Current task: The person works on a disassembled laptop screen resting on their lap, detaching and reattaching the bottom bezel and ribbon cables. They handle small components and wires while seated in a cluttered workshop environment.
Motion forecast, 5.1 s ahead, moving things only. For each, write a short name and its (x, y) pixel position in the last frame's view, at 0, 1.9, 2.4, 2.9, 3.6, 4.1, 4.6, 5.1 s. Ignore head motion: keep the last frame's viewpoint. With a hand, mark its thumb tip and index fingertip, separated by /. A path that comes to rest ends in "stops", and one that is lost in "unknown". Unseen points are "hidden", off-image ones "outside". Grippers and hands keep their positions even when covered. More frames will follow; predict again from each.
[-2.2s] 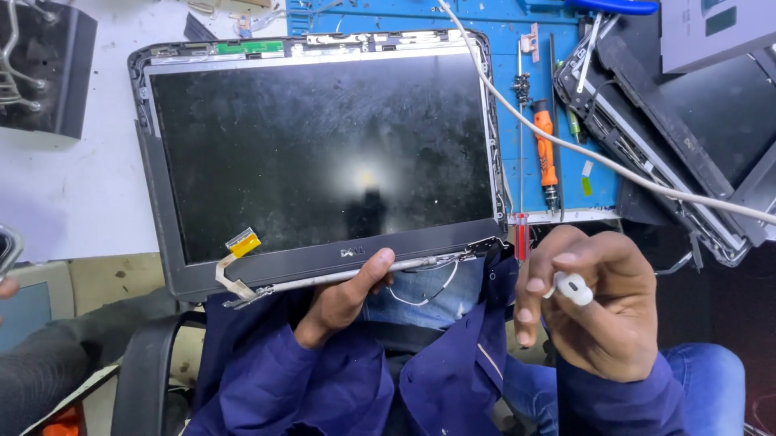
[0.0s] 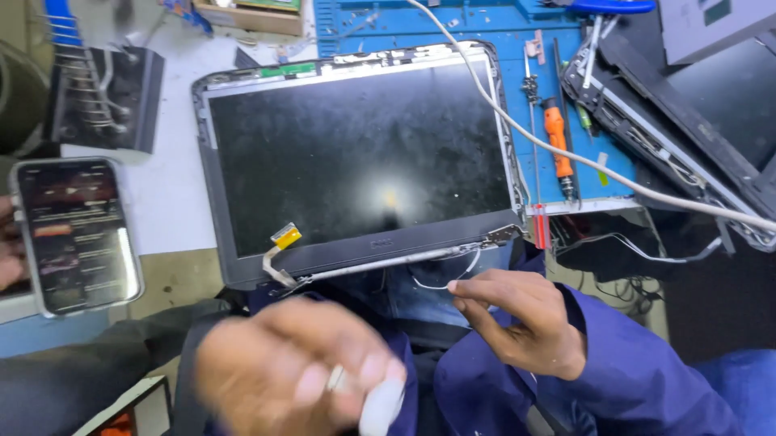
Dell laptop screen assembly: (361, 163) (361, 163) (361, 163) (361, 163) (361, 163) (361, 163) (336, 166) (335, 174)
right hand: (457, 301)/(451, 290) (468, 300)/(457, 302) (479, 297)/(465, 301) (480, 290)/(470, 289) (467, 285)/(466, 279) (474, 284)/(472, 278) (577, 253)/(552, 248) (540, 252)/(550, 246)

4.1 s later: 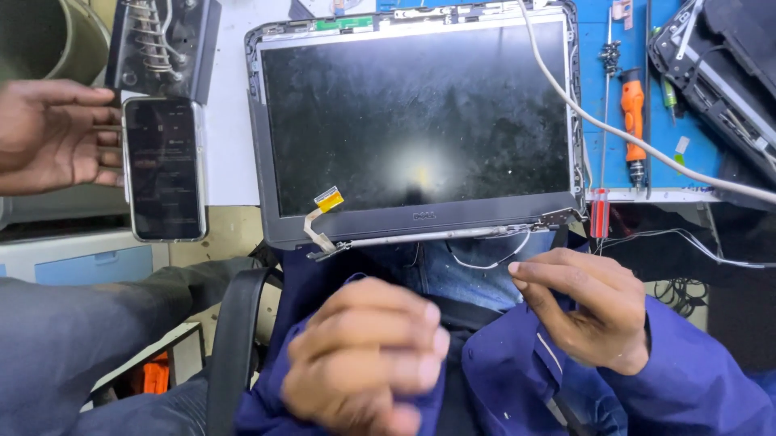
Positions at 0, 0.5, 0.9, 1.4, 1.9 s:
Dell laptop screen assembly: (416, 127) (375, 142) (377, 148) (398, 146) (405, 157)
white wireless earbud: hidden hidden (455, 399) (450, 394) (594, 372)
left hand: (116, 92)/(148, 123) (445, 252)/(458, 240) (445, 262)/(461, 251) (445, 257)/(471, 244) (424, 262)/(453, 243)
right hand: (522, 279)/(520, 272) (649, 257)/(622, 250) (598, 250)/(610, 244) outside/(484, 406) (597, 408)/(621, 378)

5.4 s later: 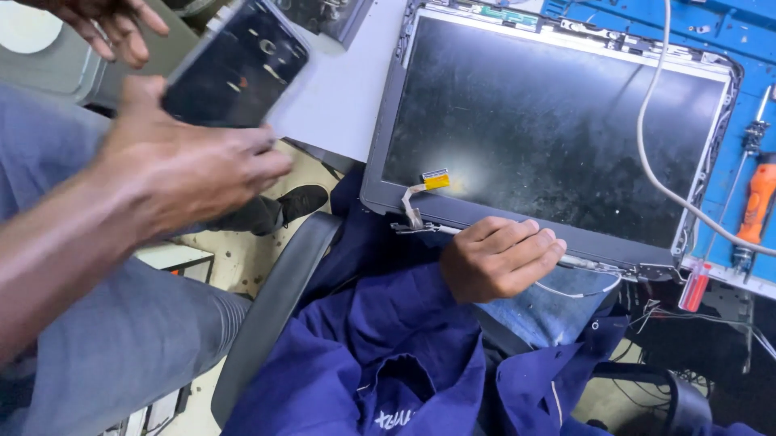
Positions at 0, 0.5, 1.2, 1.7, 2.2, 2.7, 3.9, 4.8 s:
Dell laptop screen assembly: (552, 139) (560, 140) (543, 134) (569, 130) (542, 143) (569, 152) (570, 127) (602, 121)
left hand: (560, 247)/(554, 250) (569, 251)/(564, 252) (565, 244)/(575, 243) (576, 302)/(568, 310) (532, 221)/(514, 264) (536, 235)/(517, 282) (629, 276)/(637, 279) (596, 267)/(564, 304)

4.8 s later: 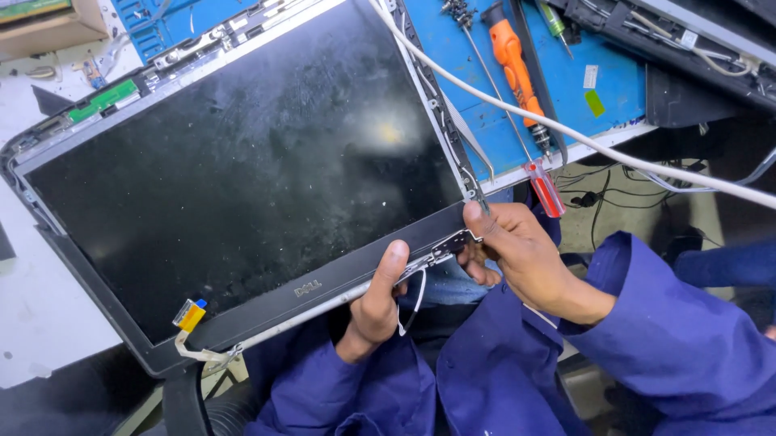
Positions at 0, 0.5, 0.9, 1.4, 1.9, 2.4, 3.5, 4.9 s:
Dell laptop screen assembly: (249, 170) (243, 178) (238, 177) (234, 174) (245, 181) (258, 192) (256, 192) (244, 225)
left hand: (405, 244)/(406, 294) (411, 231)/(419, 260) (413, 232)/(421, 244) (405, 248)/(416, 235) (397, 306)/(391, 287) (382, 330)/(363, 310) (343, 271)/(360, 305) (378, 304)/(403, 312)
right hand: (466, 197)/(459, 256) (459, 221)/(462, 249) (471, 230)/(464, 252) (472, 235)/(456, 250) (468, 225)/(467, 258) (473, 233)/(474, 261) (427, 365)/(436, 357) (423, 301)/(426, 304)

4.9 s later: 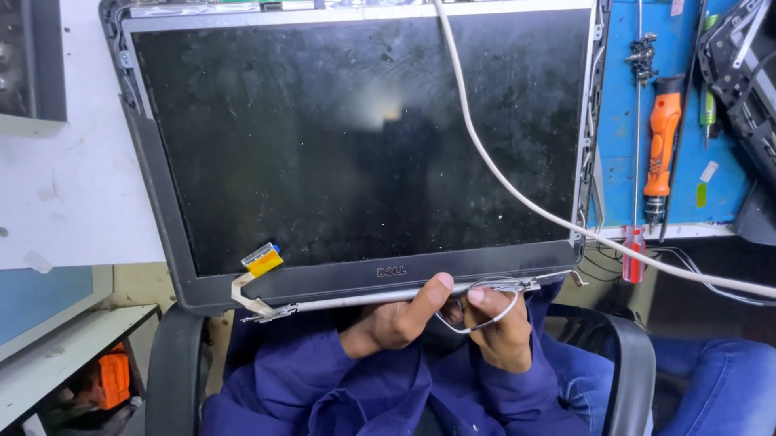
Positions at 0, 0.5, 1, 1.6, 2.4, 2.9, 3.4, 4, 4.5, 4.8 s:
Dell laptop screen assembly: (370, 148) (391, 147) (406, 134) (494, 113) (467, 103) (520, 96) (527, 81) (534, 84) (526, 93) (511, 103)
left hand: (450, 280)/(463, 297) (461, 273)/(466, 269) (432, 277)/(428, 245) (622, 332)/(613, 293) (648, 272)/(666, 263) (638, 262)/(660, 260) (640, 260)/(668, 261) (633, 261)/(661, 262) (630, 258)/(655, 255) (619, 258)/(654, 254)
right hand: (476, 293)/(476, 296) (478, 266)/(482, 293) (616, 259)/(557, 255) (571, 242)/(556, 270) (527, 260)/(524, 241) (578, 272)/(527, 257) (571, 285)/(531, 287) (599, 269)/(557, 290) (583, 260)/(579, 298) (594, 267)/(557, 286)

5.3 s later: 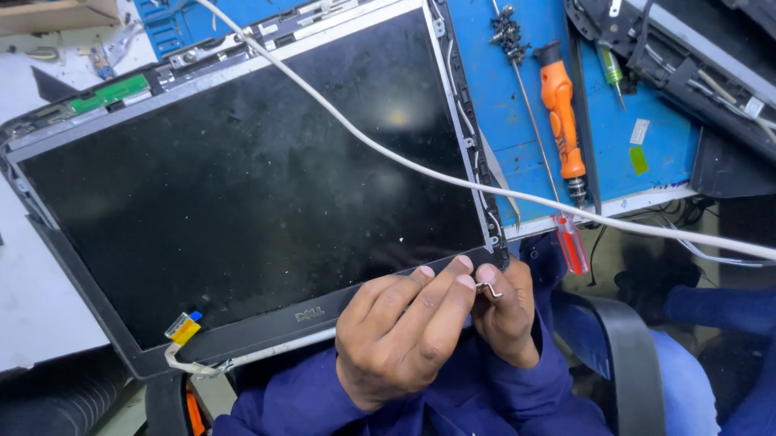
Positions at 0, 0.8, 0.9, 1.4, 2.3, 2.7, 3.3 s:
Dell laptop screen assembly: (261, 179) (279, 183) (339, 149) (237, 154) (308, 178) (308, 183) (314, 187)
left hand: (464, 286)/(467, 285) (476, 313)/(480, 308) (513, 353)/(535, 345) outside/(560, 409) (229, 303)/(260, 314) (224, 311)/(240, 336) (221, 310)/(249, 337)
right hand: (485, 266)/(484, 295) (539, 268)/(512, 269) (532, 293)/(511, 294) (463, 342)/(441, 337) (318, 262)/(314, 306) (316, 269)/(312, 287) (316, 273)/(316, 298)

